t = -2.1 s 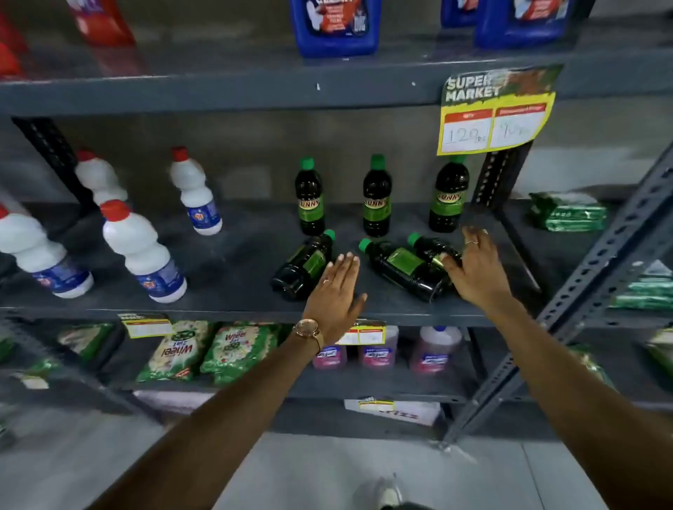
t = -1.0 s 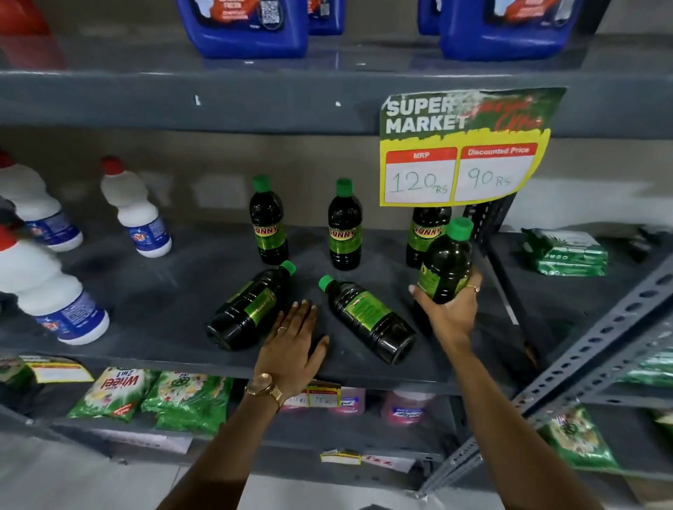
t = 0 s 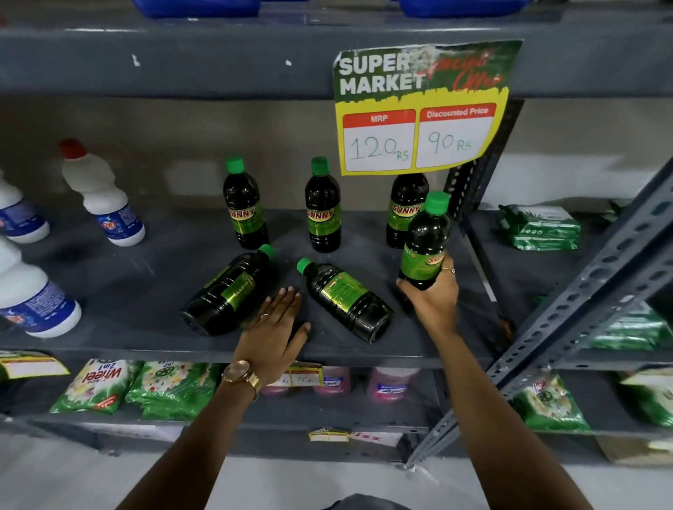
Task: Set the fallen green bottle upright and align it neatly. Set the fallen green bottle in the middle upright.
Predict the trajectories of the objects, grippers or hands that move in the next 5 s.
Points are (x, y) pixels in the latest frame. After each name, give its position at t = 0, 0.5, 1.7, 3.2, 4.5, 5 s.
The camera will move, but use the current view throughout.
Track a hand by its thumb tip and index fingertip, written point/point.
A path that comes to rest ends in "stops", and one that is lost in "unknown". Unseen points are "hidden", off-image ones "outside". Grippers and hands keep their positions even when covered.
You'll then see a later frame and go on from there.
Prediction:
dark bottle with green cap and label: (425, 244) (425, 242) (434, 300) stops
dark bottle with green cap and label: (345, 299) (345, 299) (345, 299) (336, 254) (330, 253) (323, 288)
left hand: (306, 323)/(295, 291) (307, 324)/(295, 292) (308, 323)/(296, 294) (286, 353)/(283, 313) (265, 359)/(274, 316) (180, 320)/(187, 295)
right hand: (398, 282)/(428, 257) (399, 284)/(425, 258) (406, 356)/(435, 314) (313, 289)/(348, 257) (313, 297)/(339, 268) (298, 333)/(333, 301)

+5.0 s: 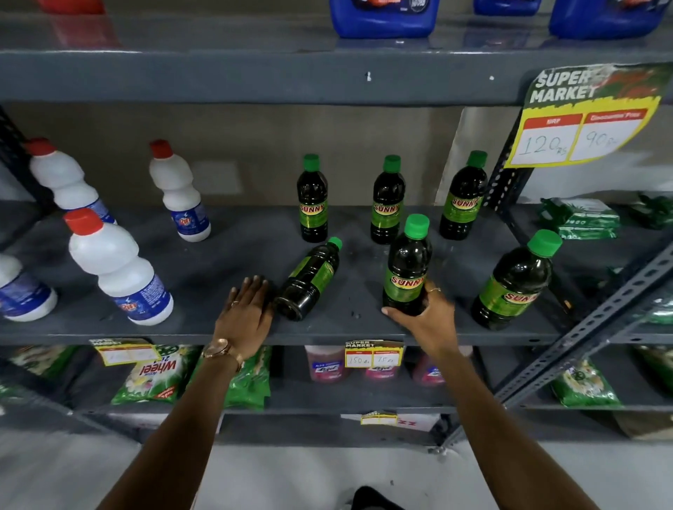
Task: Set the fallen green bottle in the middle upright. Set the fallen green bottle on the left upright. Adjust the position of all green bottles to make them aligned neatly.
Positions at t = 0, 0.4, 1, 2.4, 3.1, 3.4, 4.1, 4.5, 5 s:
dark bottle with green cap and label: (309, 280) (309, 280) (309, 280) (318, 245) (311, 240) (310, 243) (316, 279) (313, 280) (310, 279)
left hand: (270, 302)/(264, 281) (269, 299)/(261, 276) (268, 299)/(261, 272) (264, 300)/(262, 278) (264, 301)/(260, 281) (265, 301)/(260, 280) (264, 301)/(261, 279) (265, 302)/(261, 280) (414, 348)/(370, 292)
right hand: (382, 311)/(408, 282) (387, 328)/(403, 294) (405, 339)/(441, 310) (296, 278)/(332, 239) (289, 282)/(317, 247) (292, 288)/(318, 257) (303, 333)/(325, 292) (299, 331)/(324, 292) (477, 312)/(533, 299)

